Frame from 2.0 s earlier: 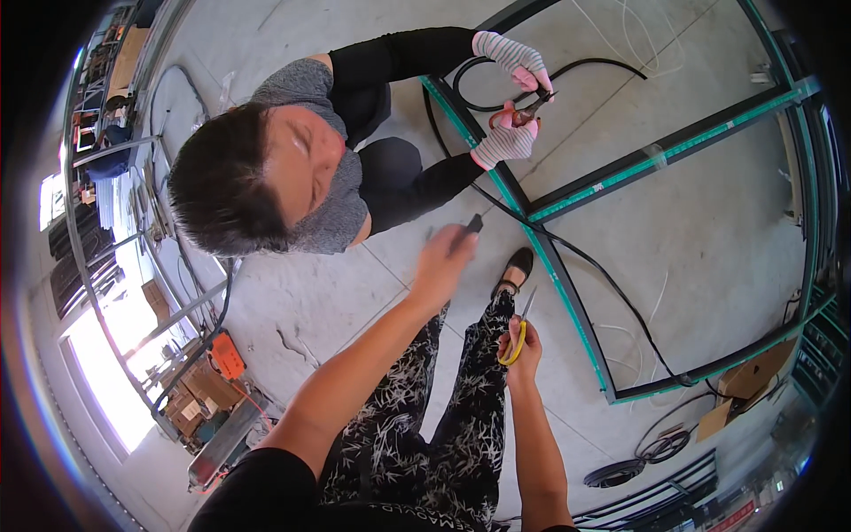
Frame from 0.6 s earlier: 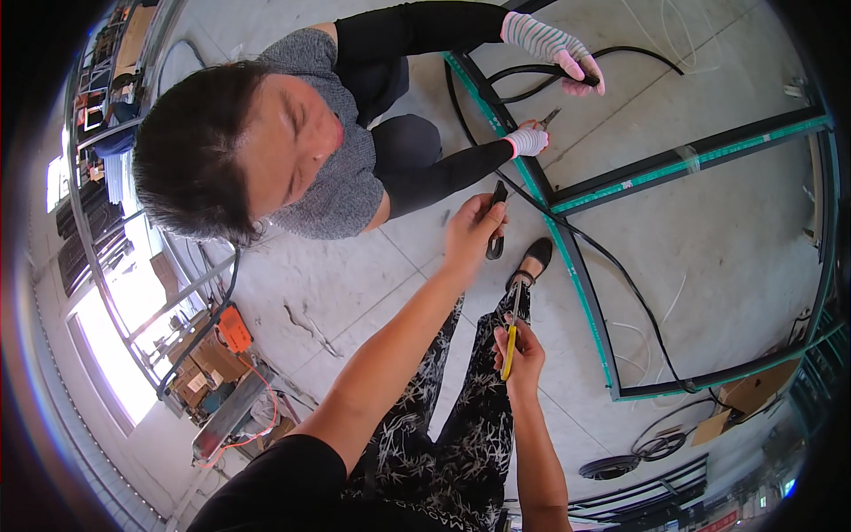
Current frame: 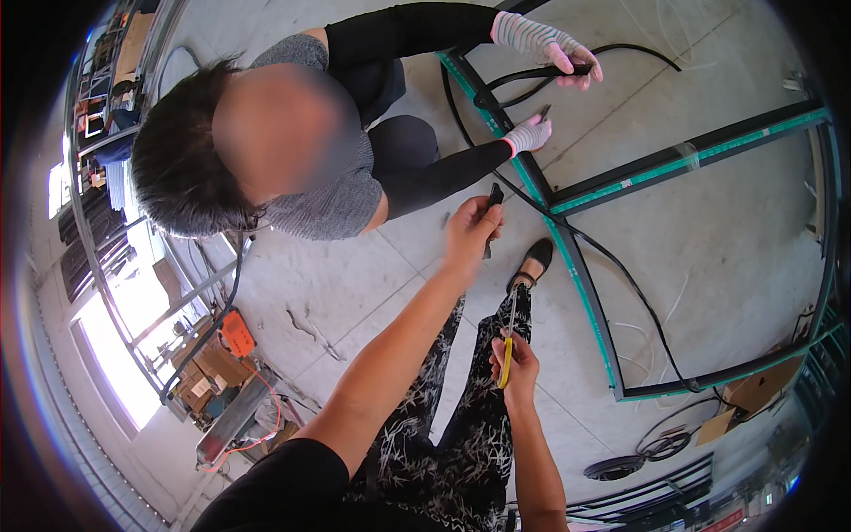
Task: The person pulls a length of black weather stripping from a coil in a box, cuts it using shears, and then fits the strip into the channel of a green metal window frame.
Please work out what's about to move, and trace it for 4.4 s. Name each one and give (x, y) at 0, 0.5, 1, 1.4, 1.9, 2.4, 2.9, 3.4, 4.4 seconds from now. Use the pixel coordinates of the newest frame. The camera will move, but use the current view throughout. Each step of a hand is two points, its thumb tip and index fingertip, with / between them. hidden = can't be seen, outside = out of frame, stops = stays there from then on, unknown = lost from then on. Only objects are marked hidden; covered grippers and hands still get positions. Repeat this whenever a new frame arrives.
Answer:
yellow-handled scissors: (509, 340) (514, 345) (518, 347) (520, 350) (521, 355) (527, 355) (545, 347) stops
short black rubber strip: (491, 222) (499, 234) (507, 239) (514, 242) (532, 254) (537, 168) (564, 89) (577, 103) (564, 181)
left hand: (498, 207)/(501, 207) (506, 215)/(510, 215) (514, 215)/(518, 218) (521, 216)/(526, 219) (544, 214)/(548, 222) (565, 133)/(559, 136) (597, 71)/(594, 48) (601, 71)/(604, 60) (579, 133)/(582, 130)
right hand: (498, 340)/(501, 333) (504, 343)/(506, 335) (507, 344)/(509, 337) (509, 347)/(511, 340) (513, 353)/(513, 345) (519, 349)/(518, 343) (539, 338)/(534, 336) stops

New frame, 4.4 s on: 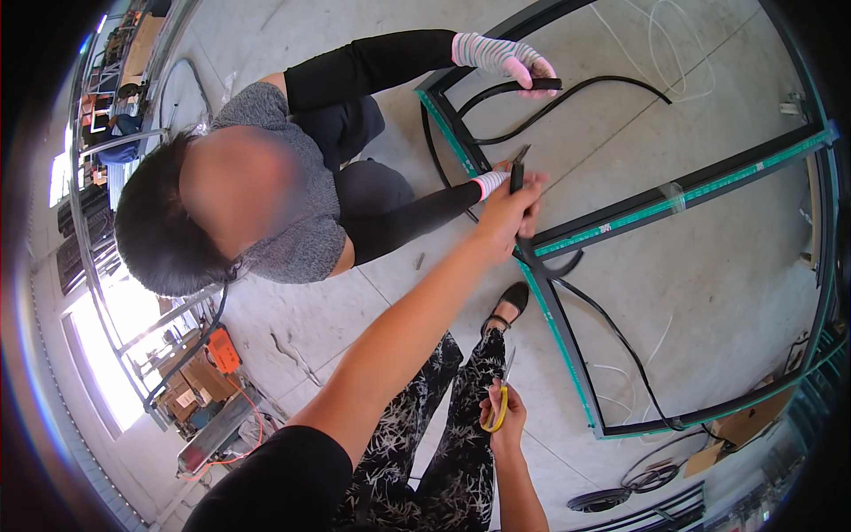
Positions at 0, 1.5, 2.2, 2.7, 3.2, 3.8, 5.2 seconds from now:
yellow-handled scissors: (503, 394) (477, 406) (473, 405) (472, 404) (467, 399) (464, 392) (470, 399)
short black rubber strip: (521, 239) (425, 368) (425, 368) (426, 367) (423, 367) (417, 364) (420, 372)
left hand: (539, 187)/(544, 182) (437, 331)/(442, 330) (437, 330)/(442, 329) (439, 331)/(444, 330) (433, 329)/(440, 328) (427, 325)/(433, 325) (432, 335)/(437, 334)
right hand: (496, 387)/(493, 383) (472, 399)/(469, 395) (470, 397)/(464, 395) (470, 393)/(464, 393) (463, 388)/(459, 388) (460, 384)/(456, 380) (466, 390)/(463, 386)

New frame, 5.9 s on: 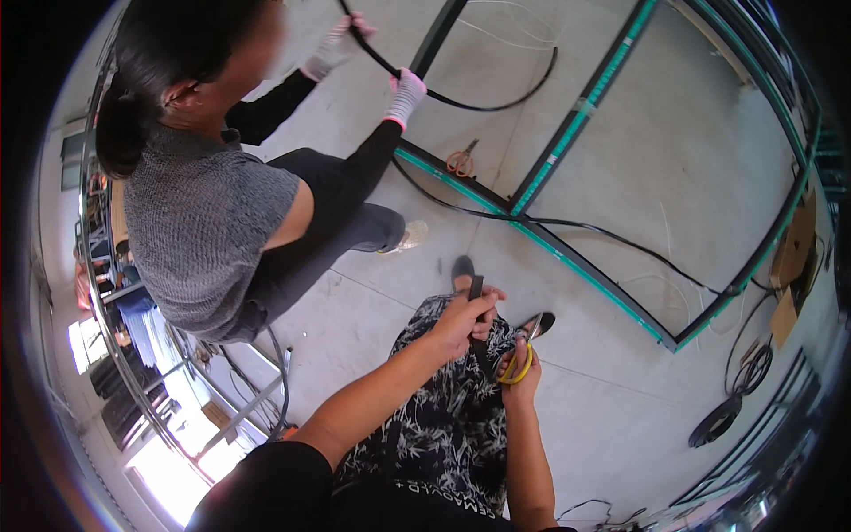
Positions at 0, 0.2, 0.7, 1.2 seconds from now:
yellow-handled scissors: (523, 354) (541, 385) (579, 508) (602, 523)
short black rubber strip: (476, 332) (514, 381) outside outside
left hand: (495, 297)/(501, 300) (545, 347)/(550, 348) (646, 530)/(643, 529) outside
right hand: (522, 340)/(515, 347) (544, 375)/(536, 377) (587, 507)/(581, 501) (608, 524)/(607, 517)

